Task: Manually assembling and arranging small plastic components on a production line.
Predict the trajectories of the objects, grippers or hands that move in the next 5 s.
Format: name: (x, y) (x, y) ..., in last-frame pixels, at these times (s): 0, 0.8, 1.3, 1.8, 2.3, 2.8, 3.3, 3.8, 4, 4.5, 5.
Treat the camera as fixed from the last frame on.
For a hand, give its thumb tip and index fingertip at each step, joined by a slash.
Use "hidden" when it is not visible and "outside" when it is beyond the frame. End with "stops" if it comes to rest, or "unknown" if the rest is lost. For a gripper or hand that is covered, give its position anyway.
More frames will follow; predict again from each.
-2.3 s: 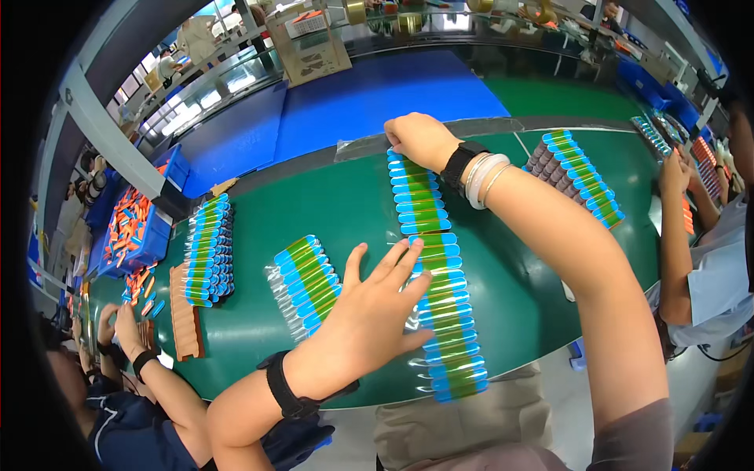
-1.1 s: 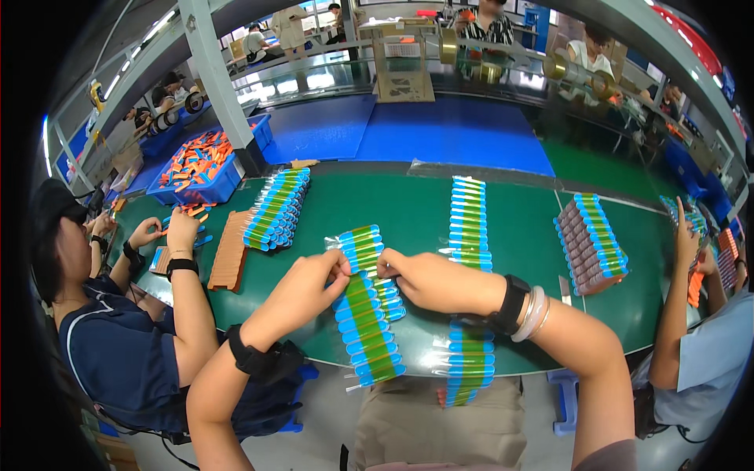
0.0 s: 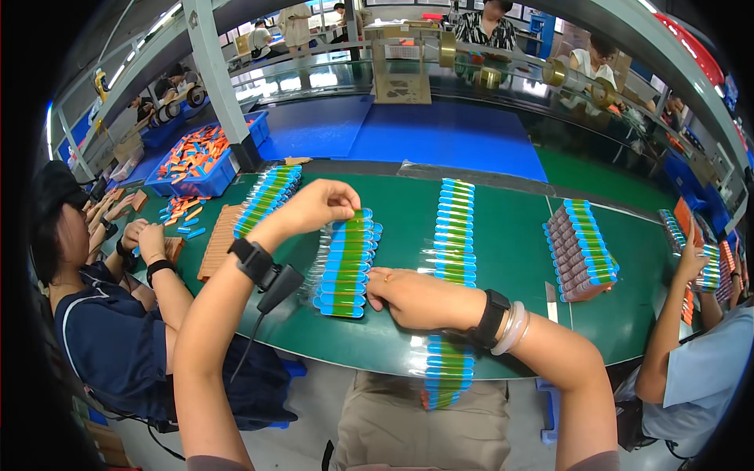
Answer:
flat blade knife with taped handle: (551, 303) (551, 303) (551, 303) (551, 303) (551, 303) (542, 311) (535, 317) (531, 355) (528, 359) (518, 371) (477, 426)
long taped strip of blue-green pieces: (454, 268) (454, 268) (454, 268) (454, 268) (454, 268) (454, 268) (454, 268) (451, 306) (458, 323) (465, 331) (469, 335)
stack of taped blue-green strips: (369, 245) (369, 245) (369, 245) (369, 245) (347, 258) (343, 249) (340, 228) stops
short taped blue-green strip: (346, 264) (343, 269) (344, 264) (346, 262) (346, 254) (340, 245) (340, 226) stops
left hand: (352, 216)/(356, 211) (354, 221)/(358, 215) (363, 220)/(364, 215) (319, 254)/(302, 238) (326, 272)/(310, 258) (331, 304)/(352, 270) (390, 414)/(390, 408) (410, 400)/(418, 391) (413, 431)/(434, 433) (419, 457)/(454, 407) (429, 440)/(463, 386)
right hand: (396, 305)/(384, 305) (397, 302)/(389, 305) (396, 302)/(390, 303) (395, 290)/(381, 285) (365, 283)/(375, 286) (513, 283)/(519, 288) (548, 326)/(555, 314) (532, 368)/(539, 361) (501, 445)/(502, 435) (515, 376)/(506, 363) (516, 442)/(503, 422)

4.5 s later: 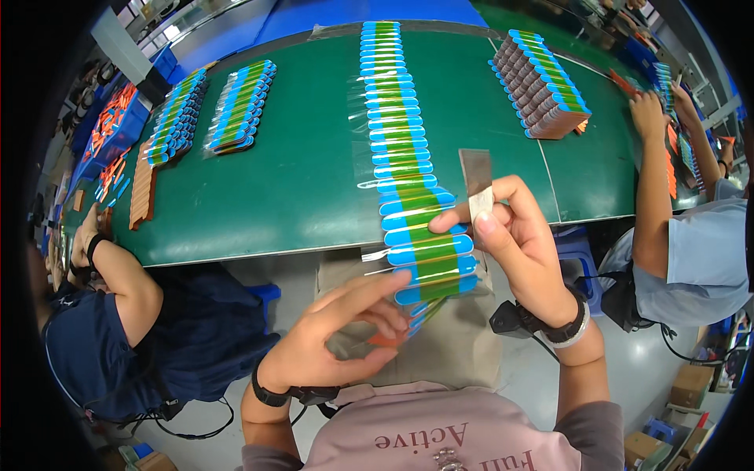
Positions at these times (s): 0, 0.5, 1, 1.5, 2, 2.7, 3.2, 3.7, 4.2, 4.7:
flat blade knife with taped handle: (479, 194) (443, 302) (437, 293) (434, 288) (438, 281) (461, 249) (417, 189) (447, 171) (444, 179) (441, 185)
long taped strip of blue-green pieces: (403, 177) (407, 178) (413, 173) (413, 169) (409, 162) (404, 148) (414, 144) (432, 114) (416, 93) (414, 92)
short taped blue-green strip: hidden hidden hidden hidden hidden (414, 294) (423, 299) (388, 294) (244, 108) (239, 117)
left hand: (388, 359)/(408, 279) (394, 333)/(415, 248) (408, 326)/(438, 249) (403, 328)/(427, 254) (404, 329)/(426, 255) (388, 330)/(396, 238) (388, 326)/(403, 285) (328, 317)/(353, 314) (210, 89)/(219, 79) (219, 103)/(233, 89)
right hand: (481, 220)/(466, 205) (507, 320)/(481, 292) (489, 309)/(466, 288) (478, 301)/(460, 285) (482, 298)/(466, 281) (488, 284)/(471, 272) (439, 216)/(433, 201) (465, 192)/(455, 174) (463, 200)/(452, 189) (460, 204)/(452, 194)

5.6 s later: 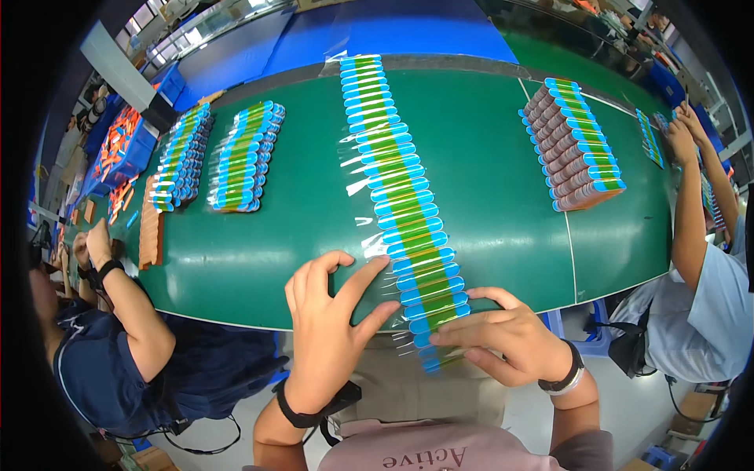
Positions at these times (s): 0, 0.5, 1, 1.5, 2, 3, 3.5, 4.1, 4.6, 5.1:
flat blade knife with taped handle: (468, 324) (470, 347) (413, 355) (405, 348) (447, 260) (482, 255) (484, 257) (477, 283) (458, 308) (435, 336)
long taped strip of blue-green pieces: (403, 206) (417, 229) (425, 226) (428, 229) (417, 207) (457, 184) (458, 187) (439, 203) (431, 231) (432, 257)
short taped blue-green strip: hidden hidden hidden hidden (411, 357) (244, 158) stops
left hand: (385, 310)/(377, 264) (402, 373)/(383, 295) (394, 372)/(378, 309) (393, 371)/(379, 309) (391, 372)/(402, 319) (223, 137)/(240, 121) (216, 139)/(256, 127) (234, 166)/(248, 159) (401, 301)/(409, 255) (398, 346)/(413, 296)
right hand: (464, 353)/(447, 344) (491, 346)/(493, 337) (449, 369)/(435, 353) (439, 368)/(427, 349) (461, 284)/(451, 263) (494, 270)/(489, 261) (492, 271)/(488, 260) (481, 283)/(473, 275) (497, 338)/(496, 327) (473, 355)/(457, 330)

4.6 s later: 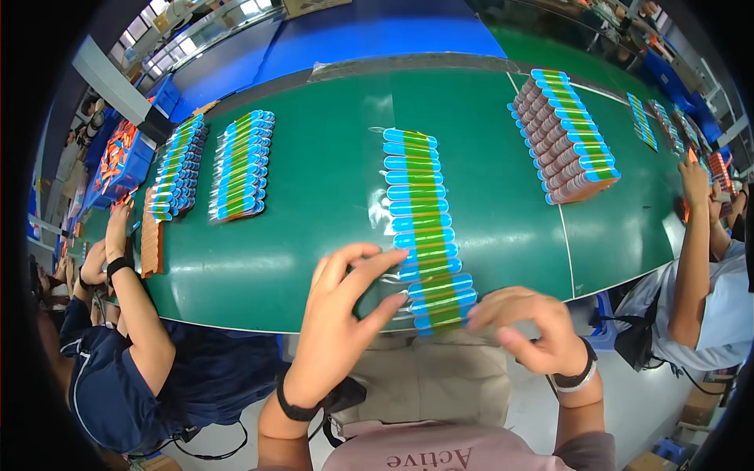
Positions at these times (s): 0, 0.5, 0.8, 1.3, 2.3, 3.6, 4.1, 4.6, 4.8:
flat blade knife with taped handle: (449, 308) (426, 337) (411, 336) (442, 257) (451, 258) (517, 225) stops
long taped strip of blue-green pieces: (421, 230) (422, 256) (425, 253) (427, 238) (439, 227) (418, 288) (434, 290) (437, 284) (440, 281)
short taped blue-green strip: hidden hidden hidden (428, 350) (250, 169) stops
row of blue-green pieces: hidden hidden hidden hidden (574, 119) (598, 108) (434, 205) (417, 208) (416, 206)
left hand: (394, 302)/(399, 255) (392, 347)/(404, 296) (395, 349)/(402, 299) (407, 359)/(422, 303) (221, 136)/(239, 129) (409, 321)/(396, 313) (424, 344)/(419, 284) (448, 344)/(424, 288) (448, 341)/(424, 290)
right hand: (492, 337)/(490, 326) (468, 354)/(449, 330) (450, 351)/(434, 330) (467, 274)/(461, 253) (471, 268)/(462, 244) (605, 99)/(605, 77) (435, 204)/(431, 197) (410, 232)/(416, 206) (408, 230)/(415, 204)

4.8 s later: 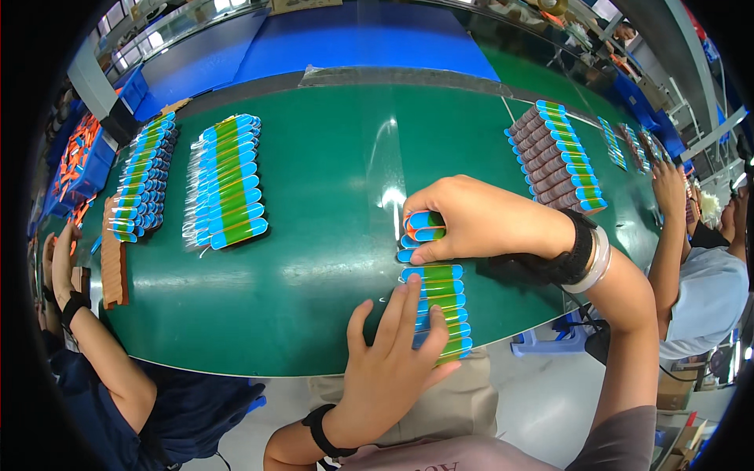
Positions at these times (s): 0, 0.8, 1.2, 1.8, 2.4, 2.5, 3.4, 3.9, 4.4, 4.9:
long taped strip of blue-green pieces: (442, 309) (443, 309) (444, 313) (442, 313) (439, 271) (445, 288) (442, 296) stops
row of blue-green pieces: (424, 235) (421, 240) (451, 198) (418, 197) (422, 225) (426, 240) hidden hidden hidden hidden
row of blue-green pieces: hidden hidden hidden hidden (579, 157) (579, 157) (500, 166) (431, 212) (420, 210) (416, 203)
left hand: (452, 365)/(429, 319) (452, 357)/(435, 320) (450, 357)/(431, 325) (446, 359)/(429, 327) (457, 366)/(451, 310) (446, 339)/(449, 289) (434, 315)/(447, 265) (432, 319)/(430, 259) stops
right hand: (416, 261)/(420, 233) (416, 265)/(414, 236) (459, 164)/(451, 146) (403, 127)/(398, 121) (440, 205)/(414, 173) (444, 225)/(417, 192) (484, 176)/(487, 152) (423, 232)/(417, 219) (415, 227)/(416, 208) (413, 212)/(409, 190)

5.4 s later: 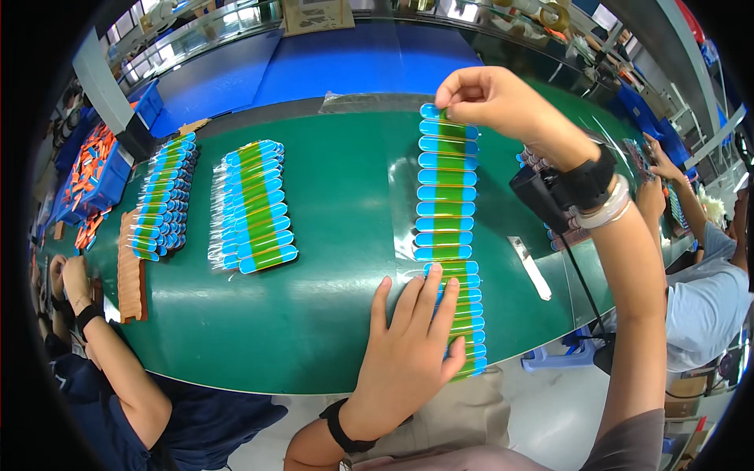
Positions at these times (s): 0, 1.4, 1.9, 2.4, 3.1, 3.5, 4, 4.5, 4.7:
long taped strip of blue-green pieces: (464, 316) (436, 265) (448, 260) (443, 259) (444, 259) (445, 259) (451, 259) (439, 253) (443, 248)
row of blue-green pieces: (447, 183) (444, 204) hidden hidden hidden hidden hidden hidden hidden
row of blue-green pieces: hidden (484, 121) (429, 123) (410, 132) (427, 89) (414, 97) (413, 119) (396, 112) (409, 109)
left hand: (452, 339)/(454, 286) (434, 217)/(423, 169) (445, 212)/(422, 163) (442, 213)/(423, 162) (442, 212)/(424, 164) (443, 214)/(425, 165) (447, 216)/(428, 168) (440, 219)/(420, 171) (446, 219)/(426, 173)
right hand: (448, 117)/(440, 114) (501, 103)/(488, 86) (415, 130)/(418, 126) (403, 139)/(403, 127) (431, 49)/(422, 51) (405, 42)/(397, 48) (402, 80)/(397, 79) (409, 151)/(410, 145) (430, 166)/(431, 160)

